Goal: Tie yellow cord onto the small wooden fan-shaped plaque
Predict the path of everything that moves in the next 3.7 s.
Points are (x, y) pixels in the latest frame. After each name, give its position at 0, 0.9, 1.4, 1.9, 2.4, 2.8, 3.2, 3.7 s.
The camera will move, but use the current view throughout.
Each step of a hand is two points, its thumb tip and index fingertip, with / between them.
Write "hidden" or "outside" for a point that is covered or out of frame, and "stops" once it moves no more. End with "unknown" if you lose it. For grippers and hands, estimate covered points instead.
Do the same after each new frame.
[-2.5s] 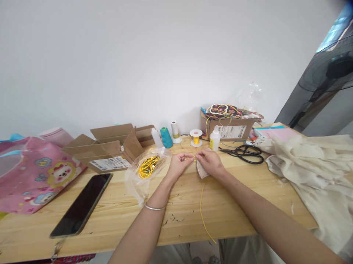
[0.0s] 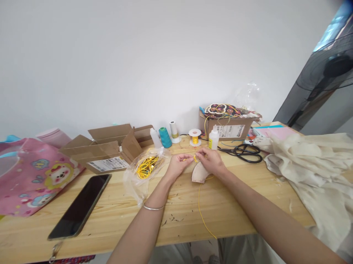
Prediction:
small wooden fan-shaped plaque: (199, 174) (202, 172) (203, 173) (203, 173) (203, 172) (205, 168) (205, 167) (201, 175)
length of yellow cord: (199, 198) (200, 192) (201, 191) (201, 191) (201, 189) (198, 160) (197, 158) (190, 160)
right hand: (197, 154)/(197, 155) (196, 160)/(191, 153) (196, 159)/(194, 157) (196, 159)/(194, 157) (197, 156)/(195, 154) (212, 141)/(207, 138) (209, 142)/(204, 143) (191, 160)/(191, 162)

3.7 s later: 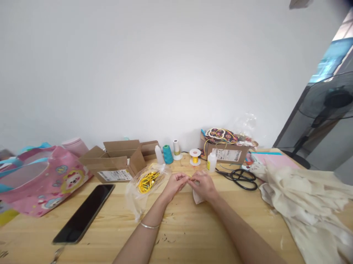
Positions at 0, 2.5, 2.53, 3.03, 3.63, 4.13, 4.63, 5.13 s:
left hand: (189, 176)/(189, 180) (153, 230)/(159, 224) (153, 230)/(159, 224) (190, 186)/(192, 185) (191, 188)/(194, 192) (189, 183)/(191, 183) stops

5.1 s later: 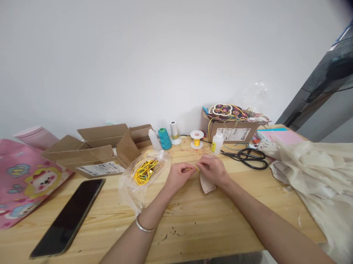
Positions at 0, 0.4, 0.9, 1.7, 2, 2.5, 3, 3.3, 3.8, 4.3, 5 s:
left hand: (196, 170)/(196, 170) (194, 168)/(194, 168) (193, 168)/(194, 167) (193, 168)/(196, 168) (192, 167)/(194, 168) (194, 168)/(195, 167) (192, 167)/(191, 167) (191, 168)/(190, 166) (190, 168)/(190, 167) (191, 168)/(189, 163) (192, 168)/(192, 161)
right hand: (199, 164)/(199, 169) (201, 161)/(198, 168) (198, 168)/(191, 165) (195, 169)/(191, 165) (196, 168)/(192, 165) (196, 169)/(191, 165) (198, 169)/(196, 168) (197, 168)/(196, 168) (197, 169)/(195, 171) (196, 168)/(196, 167) (195, 169)/(194, 167)

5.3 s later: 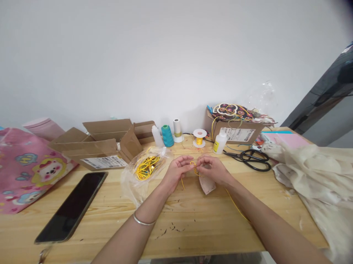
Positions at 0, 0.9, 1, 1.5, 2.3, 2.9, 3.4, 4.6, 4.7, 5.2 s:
small wooden fan-shaped plaque: (207, 183) (204, 178) (204, 178) (204, 181) (203, 179) (203, 178) (204, 177) (202, 183) (203, 183) (201, 179)
length of yellow cord: (194, 164) (209, 158) (194, 169) (194, 164) (193, 169) (194, 170) (194, 168) (192, 168) (193, 168) (195, 164)
left hand: (195, 165)/(193, 158) (191, 165)/(190, 162) (191, 164)/(190, 161) (192, 165)/(191, 161) (190, 166)/(189, 166) (190, 167)/(191, 167) (190, 168)/(192, 166) (189, 167)/(191, 168) (189, 167)/(191, 168) (193, 165)/(193, 164)
right hand: (198, 167)/(197, 168) (242, 142)/(234, 146) (288, 132)/(264, 138) (197, 161)/(197, 166) (200, 162)/(202, 166) (200, 161)/(201, 164) (204, 159)/(204, 164) (196, 167)/(195, 170) (196, 168)/(195, 171) (200, 162)/(199, 164)

